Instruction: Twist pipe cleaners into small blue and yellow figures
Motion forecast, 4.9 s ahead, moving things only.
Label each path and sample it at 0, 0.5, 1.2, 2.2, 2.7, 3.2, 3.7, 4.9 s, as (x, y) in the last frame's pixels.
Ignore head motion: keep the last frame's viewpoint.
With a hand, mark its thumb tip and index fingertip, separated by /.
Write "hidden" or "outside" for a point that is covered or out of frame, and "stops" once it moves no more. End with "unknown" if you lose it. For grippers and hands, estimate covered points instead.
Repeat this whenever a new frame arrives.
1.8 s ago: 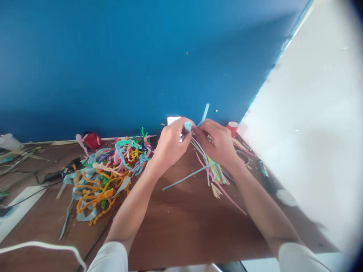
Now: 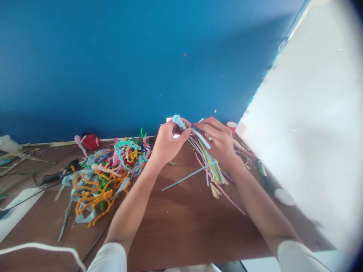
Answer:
light blue twisted pipe cleaners: (184, 126) (198, 135) (186, 127) (183, 129) (195, 138) (181, 129) (192, 141) (190, 137)
left hand: (191, 130)/(189, 128) (195, 135)/(198, 136) (193, 130)/(192, 129) (193, 129)/(187, 129) (192, 137)/(196, 142) (195, 130)/(185, 131) (191, 137)/(194, 143) (188, 136)/(192, 141)
right hand: (197, 133)/(192, 130) (198, 129)/(205, 142) (198, 133)/(196, 136) (202, 134)/(195, 131) (200, 126)/(201, 136) (199, 136)/(193, 130) (197, 128)/(199, 140) (199, 128)/(204, 139)

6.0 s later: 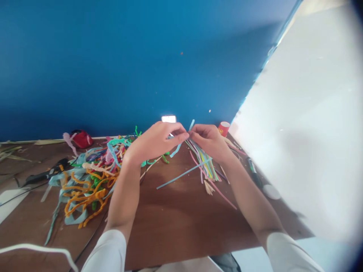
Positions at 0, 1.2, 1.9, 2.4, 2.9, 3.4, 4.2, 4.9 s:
light blue twisted pipe cleaners: (181, 141) (194, 132) (179, 145) (182, 144) (183, 146) (182, 142) (185, 139) (186, 142)
left hand: (188, 137)/(187, 140) (188, 134)/(189, 138) (184, 133)/(184, 137) (187, 131)/(186, 137) (189, 132)/(188, 137) (187, 128)/(186, 135) (188, 126)/(189, 126) (191, 130)/(191, 133)
right hand: (189, 132)/(195, 141) (193, 129)/(197, 143) (192, 133)/(185, 133) (195, 127)/(193, 135) (193, 130)/(196, 140) (197, 133)/(191, 126) (198, 123)/(197, 126) (196, 125)/(200, 135)

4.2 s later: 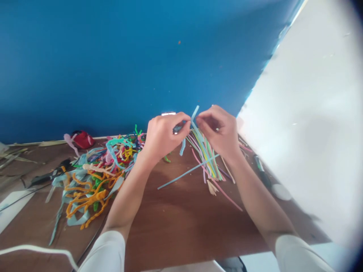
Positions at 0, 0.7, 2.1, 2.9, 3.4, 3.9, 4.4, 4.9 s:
left hand: (188, 124)/(189, 124) (191, 128)/(191, 132) (187, 123)/(187, 124) (189, 127)/(190, 133) (189, 123)/(190, 125) (190, 127)/(188, 132) (191, 125)/(193, 128) (193, 124)/(193, 128)
right hand: (198, 120)/(198, 124) (196, 123)/(201, 134) (194, 119)/(196, 124) (194, 122)/(198, 132) (197, 128)/(193, 121) (194, 120)/(196, 134) (200, 127)/(196, 127) (198, 119)/(201, 126)

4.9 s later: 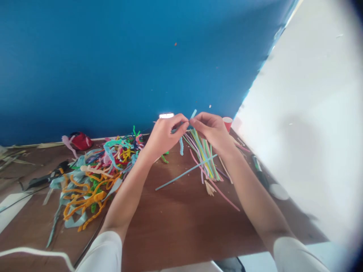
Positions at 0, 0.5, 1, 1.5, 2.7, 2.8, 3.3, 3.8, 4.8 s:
light blue twisted pipe cleaners: (181, 141) (180, 143) (179, 142) (179, 145) (183, 150) (183, 149) (173, 143) (177, 149) (180, 145)
left hand: (187, 125)/(188, 129) (188, 128)/(188, 133) (186, 123)/(187, 129) (188, 128)/(187, 133) (191, 132)/(189, 136) (191, 129)/(189, 133) (189, 125)/(187, 133) (186, 129)/(186, 134) (189, 125)/(190, 131)
right hand: (192, 120)/(195, 127) (191, 128)/(194, 130) (194, 120)/(193, 121) (193, 121)/(198, 133) (190, 124)/(202, 132) (192, 121)/(202, 131) (192, 130)/(188, 127) (188, 122)/(197, 134) (193, 123)/(194, 127)

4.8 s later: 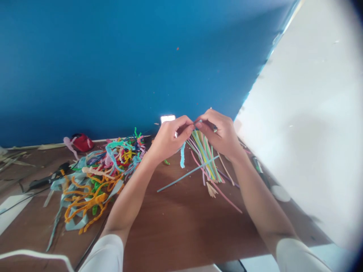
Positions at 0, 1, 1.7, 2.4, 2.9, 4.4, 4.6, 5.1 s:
light blue twisted pipe cleaners: (183, 147) (176, 147) (182, 148) (179, 154) (177, 150) (186, 151) (182, 150) (183, 153)
left hand: (193, 127)/(194, 133) (194, 128)/(188, 137) (193, 126)/(191, 132) (190, 133)/(188, 138) stops
right hand: (197, 125)/(197, 128) (197, 131)/(195, 128) (199, 126)/(198, 118) (192, 126)/(200, 138) (202, 126)/(197, 120) (198, 122)/(203, 133) (199, 129)/(197, 119) (196, 123)/(202, 136)

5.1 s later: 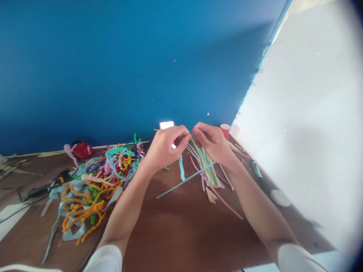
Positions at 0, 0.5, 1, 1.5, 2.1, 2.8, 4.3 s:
light blue twisted pipe cleaners: (181, 159) (179, 156) (182, 157) (180, 155) (177, 159) (180, 160) (165, 152)
right hand: (193, 131)/(199, 143) (194, 135)/(191, 128) (191, 133)/(195, 138) (195, 130)/(196, 131) (195, 131)/(192, 135) (196, 135)/(193, 133) (194, 140)/(187, 136)

